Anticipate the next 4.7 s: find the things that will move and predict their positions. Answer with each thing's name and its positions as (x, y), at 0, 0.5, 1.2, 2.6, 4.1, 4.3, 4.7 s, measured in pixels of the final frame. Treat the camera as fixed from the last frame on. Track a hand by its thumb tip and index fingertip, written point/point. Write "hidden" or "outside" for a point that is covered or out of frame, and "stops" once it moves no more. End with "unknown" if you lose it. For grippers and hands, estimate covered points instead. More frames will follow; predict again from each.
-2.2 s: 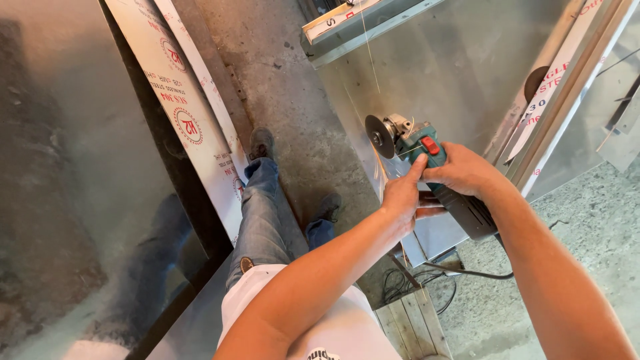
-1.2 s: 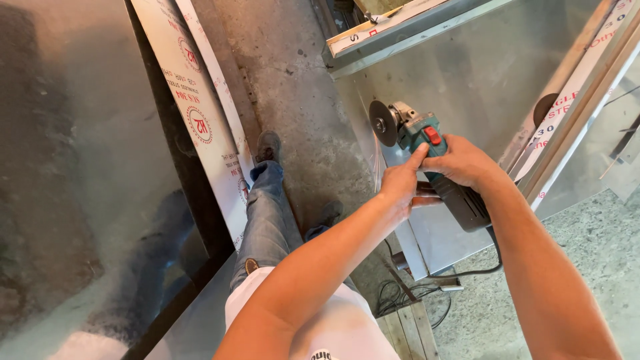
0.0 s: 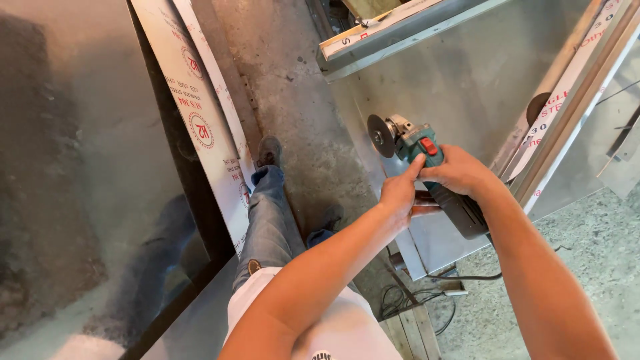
teal and black angle grinder: (431, 168) (425, 152) (418, 134) (439, 194) (434, 183) (436, 186) (433, 177)
left hand: (421, 156)/(429, 173) (416, 138)/(424, 155) (408, 119)/(417, 140) (429, 182)/(439, 196) (424, 171)/(434, 187) (425, 173)/(435, 189) (423, 165)/(431, 182)
right hand: (420, 176)/(430, 165) (412, 159)/(421, 150) (405, 141)/(415, 131) (430, 201)/(438, 190) (424, 190)/(433, 181) (424, 191)/(433, 181) (420, 184)/(431, 174)

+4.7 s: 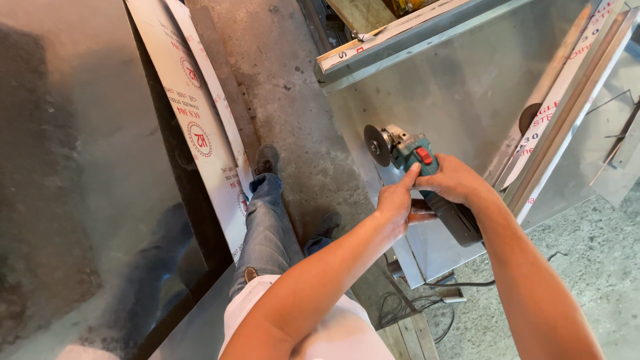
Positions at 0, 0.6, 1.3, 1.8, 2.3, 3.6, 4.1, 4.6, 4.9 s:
teal and black angle grinder: (426, 177) (428, 180) (424, 176) (421, 168) (423, 175) (418, 170) (416, 174) (417, 162) (415, 166)
left hand: (416, 166)/(425, 182) (418, 168)/(426, 185) (414, 165)/(422, 181) (411, 155)/(420, 171) (413, 164)/(422, 181) (408, 157)/(415, 173) (407, 162)/(413, 176) (407, 150)/(413, 167) (406, 154)/(413, 171)
right hand: (414, 184)/(424, 174) (416, 187)/(425, 177) (412, 182)/(420, 174) (409, 174)/(419, 165) (411, 183)/(420, 172) (406, 177)/(415, 168) (404, 180)/(414, 171) (404, 169)/(413, 158) (404, 172)/(414, 162)

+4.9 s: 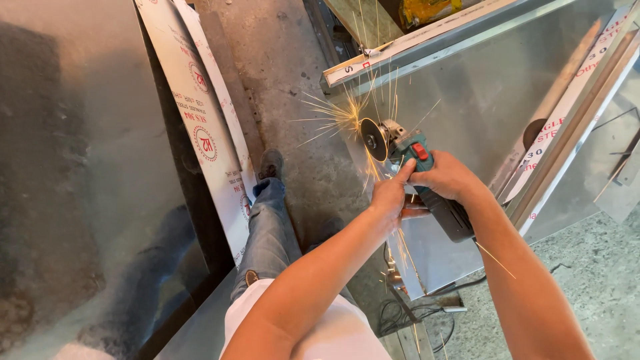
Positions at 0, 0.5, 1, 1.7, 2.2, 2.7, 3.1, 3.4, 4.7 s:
teal and black angle grinder: (421, 173) (422, 171) (420, 169) (419, 161) (420, 166) (419, 160) (420, 160) (419, 163) (418, 155)
left hand: (412, 161)/(419, 178) (412, 158)/(419, 176) (411, 157)/(419, 173) (410, 148)/(417, 166) (411, 153)/(418, 171) (409, 147)/(415, 165) (410, 148)/(416, 166) (410, 149)/(416, 168) (408, 141)/(416, 160)
right hand: (410, 179)/(420, 169) (410, 177)/(420, 167) (407, 176)/(416, 167) (407, 168)/(416, 159) (408, 171)/(419, 162) (405, 166)/(415, 158) (405, 166)/(414, 160) (406, 168)/(418, 160) (407, 160)/(413, 152)

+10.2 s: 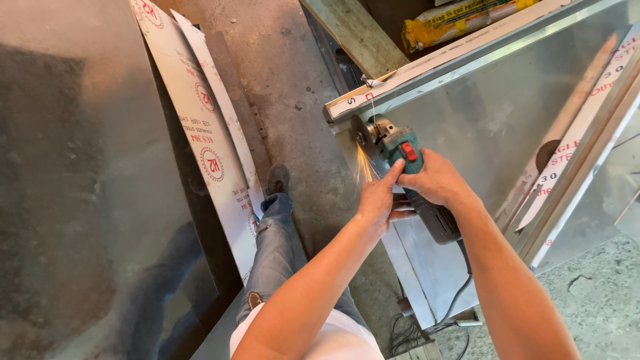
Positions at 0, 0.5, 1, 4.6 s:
left hand: (400, 161)/(408, 177) (402, 162)/(409, 179) (399, 160)/(409, 179) (297, 130)/(296, 133)

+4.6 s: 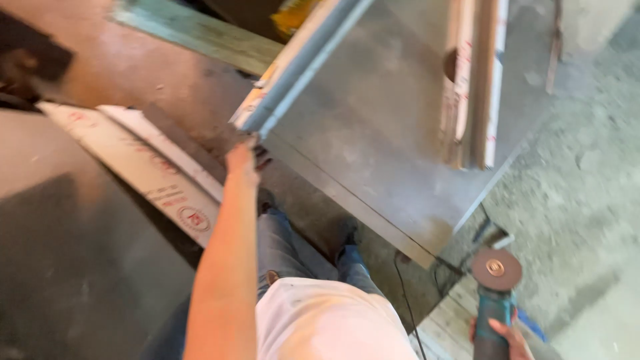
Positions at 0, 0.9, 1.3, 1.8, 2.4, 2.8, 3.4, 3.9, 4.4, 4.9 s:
teal and black angle grinder: hidden (471, 276) (467, 244) (440, 184) (442, 154) (447, 154) (445, 172) (440, 157) (437, 155) (398, 112)
left hand: (255, 137)/(256, 141) (278, 142)/(282, 145) (281, 154)/(283, 163) (306, 176)/(299, 175) (316, 165)/(305, 169) (264, 149)/(253, 152) (300, 76)/(286, 95) (294, 69)/(285, 87) (283, 62)/(274, 82) (383, 185)/(359, 158)

